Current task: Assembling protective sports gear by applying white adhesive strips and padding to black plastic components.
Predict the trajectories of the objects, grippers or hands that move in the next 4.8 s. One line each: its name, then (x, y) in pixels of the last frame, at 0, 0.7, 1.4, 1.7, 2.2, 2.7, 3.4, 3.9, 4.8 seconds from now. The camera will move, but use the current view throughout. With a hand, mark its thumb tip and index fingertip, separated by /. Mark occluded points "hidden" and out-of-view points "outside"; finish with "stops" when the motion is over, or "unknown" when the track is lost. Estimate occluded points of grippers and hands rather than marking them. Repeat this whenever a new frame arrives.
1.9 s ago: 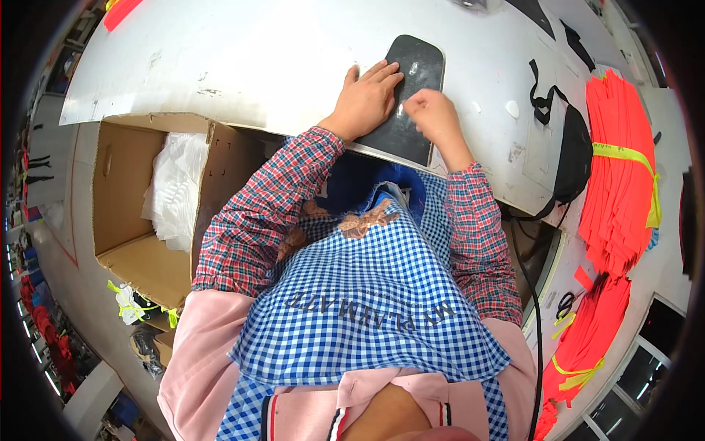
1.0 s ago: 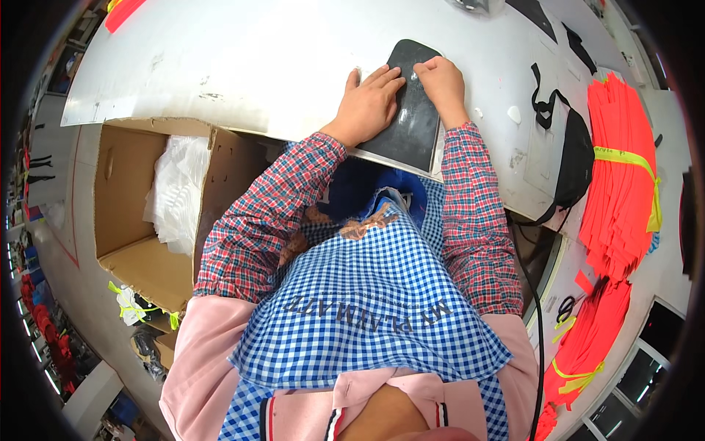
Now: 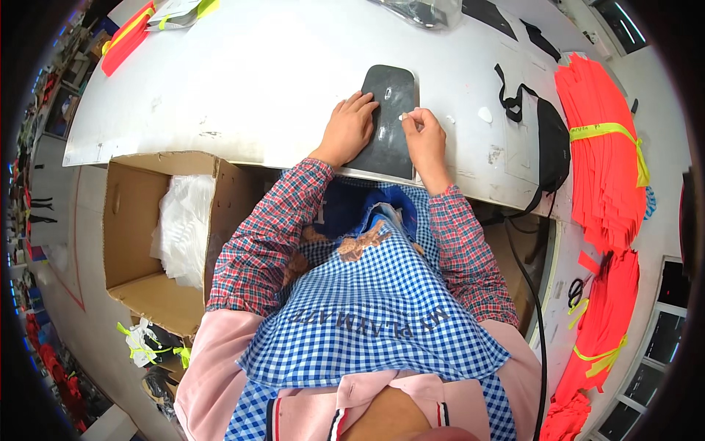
black plastic template with two slots: (386, 119) (406, 112) (435, 125) (433, 124) (396, 123) (389, 129) (386, 124) stops
small white chalk piece: (403, 116) (416, 113) (452, 131) (449, 130) (413, 128) (407, 130) (404, 130) (405, 134) (423, 121)
translucent white plastic sheet: hidden (379, 112) (384, 119) (383, 115) (300, 80) (154, 203) hidden hidden hidden
left hand: (371, 119)/(375, 103) (348, 121)/(349, 103) (370, 164)/(374, 155) (367, 158)/(369, 151) (240, 97)/(233, 94) (177, 236)/(176, 234) (218, 172)/(211, 153) (358, 179)/(353, 144) (359, 172)/(356, 146)
right hand: (404, 116)/(409, 118) (417, 114)/(416, 117) (457, 132)/(452, 131) (453, 131)/(446, 128) (417, 131)/(412, 129) (412, 127)/(408, 130) (407, 127)/(409, 131) (408, 134)/(412, 135) (425, 122)/(429, 122)

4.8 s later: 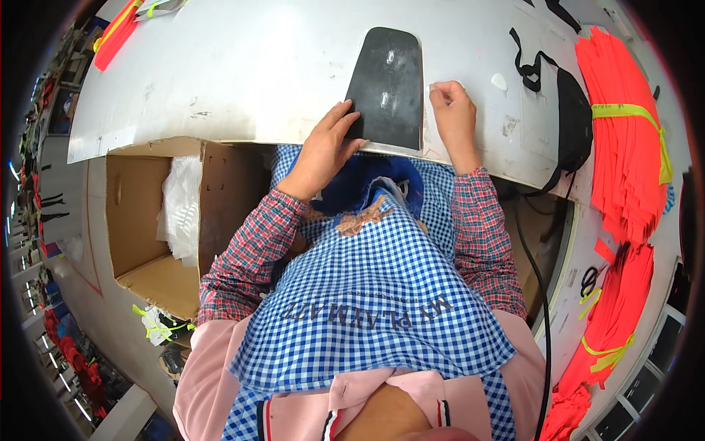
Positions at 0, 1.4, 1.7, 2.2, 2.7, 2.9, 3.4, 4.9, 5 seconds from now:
small white chalk piece: (432, 87) (414, 88) (402, 90) (393, 93) (391, 93) (389, 95) (391, 94) (414, 67) (416, 66)
left hand: (360, 143)/(356, 115) (369, 115)/(371, 91) stops
right hand: (433, 88)/(439, 88) (414, 88)/(415, 89) (405, 87)/(402, 86) (394, 92)/(396, 93) (391, 93)/(396, 91) (389, 99)/(394, 96) (391, 92)/(394, 91) (417, 67)/(419, 66) (417, 66)/(419, 65)

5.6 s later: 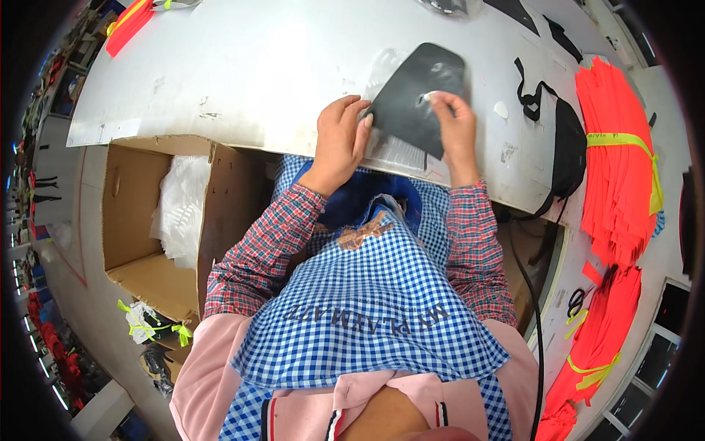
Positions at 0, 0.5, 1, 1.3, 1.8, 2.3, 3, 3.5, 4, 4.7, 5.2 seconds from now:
black plastic template with two slots: (420, 99) (454, 118) (406, 133) (423, 127) (424, 125) (419, 125) (420, 126) (400, 110) (397, 106) stops
small white chalk piece: (427, 97) (466, 120) (418, 133) (436, 130) (434, 128) (427, 130) (430, 132) (410, 111) (416, 107) (426, 106) (421, 110)
translucent white plastic sheet: (382, 94) (394, 110) (389, 110) (389, 106) (387, 103) (99, 132) (186, 205) hidden hidden hidden hidden
left hand: (367, 124)/(367, 104) (383, 143)/(383, 123) (379, 128)/(380, 124) (378, 126)/(381, 122) (374, 132)/(377, 120) (90, 186)/(95, 181) (215, 230)/(211, 226) (315, 149)/(310, 120) (365, 160)/(368, 136) (366, 158)/(366, 136) (377, 126)/(376, 102)
right hand: (430, 99)/(429, 97) (468, 124)/(460, 117) (422, 136)/(411, 131) (440, 134)/(431, 127) (438, 131)/(431, 125) (434, 134)/(426, 126) (435, 132)/(426, 125) (414, 111)/(412, 108) (417, 108)/(419, 106) (427, 107)/(429, 106) (424, 113)/(418, 109)

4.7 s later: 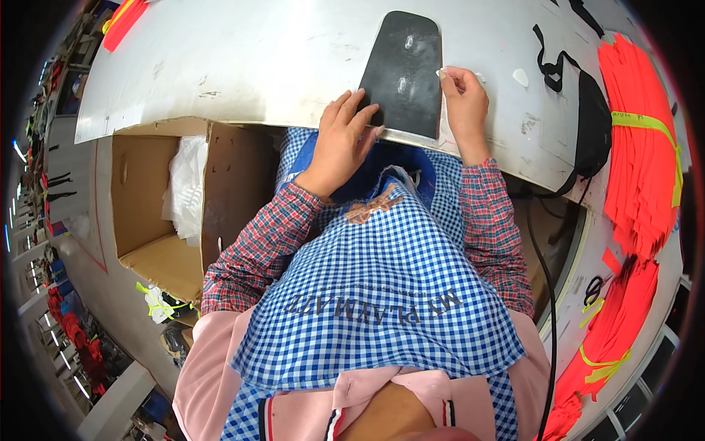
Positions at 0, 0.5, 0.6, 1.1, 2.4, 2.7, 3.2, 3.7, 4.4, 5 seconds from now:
black plastic template with two slots: (404, 74) (406, 73) (407, 73) (407, 73) (407, 73) (407, 73) (407, 73) (407, 73) (407, 73) (446, 62)
small white chalk piece: (441, 73) (435, 77) (435, 76) (439, 72) (409, 79) (408, 80) (414, 47) (413, 44) (428, 55) (465, 56)
left hand: (376, 128)/(376, 105) (388, 94)/(386, 69) stops
right hand: (442, 74)/(444, 73) (439, 80)/(432, 76) (441, 78)/(433, 74) (439, 72)/(440, 73) (408, 79)/(414, 83) (406, 81)/(413, 85) (412, 48)/(416, 54) (411, 38)/(419, 48) (431, 54)/(436, 57) (466, 59)/(464, 60)

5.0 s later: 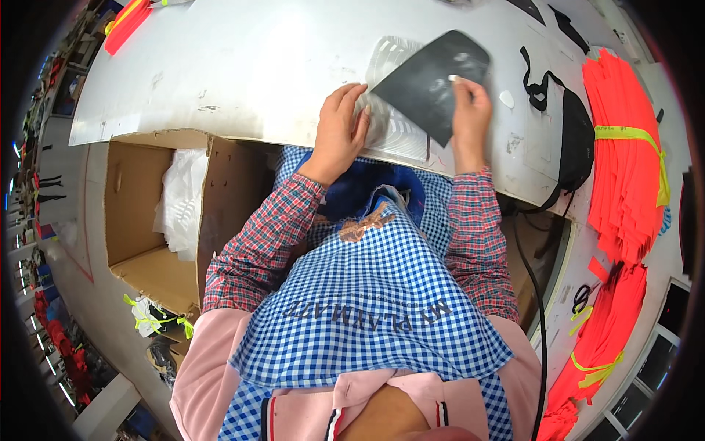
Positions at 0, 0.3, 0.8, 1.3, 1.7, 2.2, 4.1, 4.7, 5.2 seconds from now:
black plastic template with two slots: (435, 85) (458, 106) (406, 128) (431, 117) (424, 116) (424, 112) (402, 106) (395, 95) (392, 93)
small white chalk piece: (453, 78) (472, 104) (420, 121) (442, 117) (436, 118) (435, 118) (417, 95) (418, 88) (419, 83)
translucent white plastic sheet: (392, 101) (395, 97) (399, 92) (394, 94) (389, 90) (122, 147) hidden hidden hidden
left hand: (369, 113)/(367, 90) (383, 131)/(384, 115) (378, 118)/(381, 114) (379, 119)/(380, 114) (374, 119)/(377, 111) (102, 188)/(107, 184) (310, 146)/(306, 114) (365, 147)/(369, 121) (363, 146)/(365, 118)
right hand: (454, 81)/(451, 82) (475, 104)/(463, 99) (426, 123)/(412, 125) (447, 122)/(433, 115) (443, 122)/(427, 116) (440, 123)/(428, 117) (422, 96)/(421, 96) (416, 89)/(419, 91) (419, 84)/(422, 86)

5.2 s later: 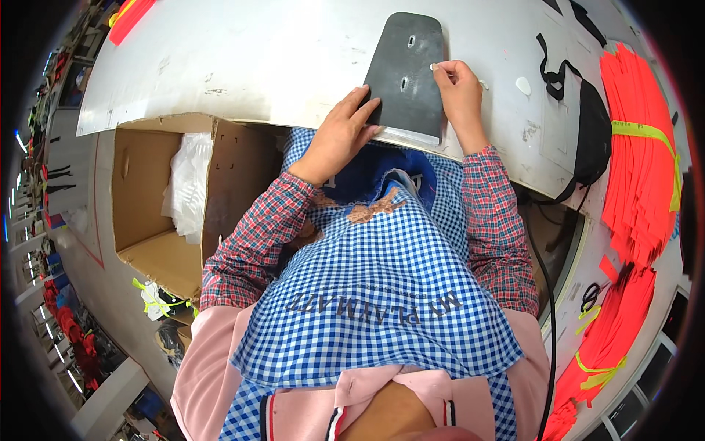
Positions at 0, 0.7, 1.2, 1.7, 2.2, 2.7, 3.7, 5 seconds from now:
small white chalk piece: (434, 66) (442, 58) (436, 65) (438, 67) (437, 68) (438, 67) (429, 70) (412, 78)
left hand: (374, 128)/(378, 100) (374, 127)/(370, 89) (374, 129)/(371, 95) (375, 129)/(373, 99) (375, 129)/(372, 100) (375, 129)/(374, 100) (377, 128)/(375, 102) (392, 80)/(396, 60)
right hand: (434, 67)/(437, 69) (441, 59)/(442, 61) (436, 66)/(439, 68) (438, 68)/(442, 70) (438, 69)/(442, 70) (439, 67)/(443, 67) (430, 72)/(434, 72) (413, 77)/(418, 81)

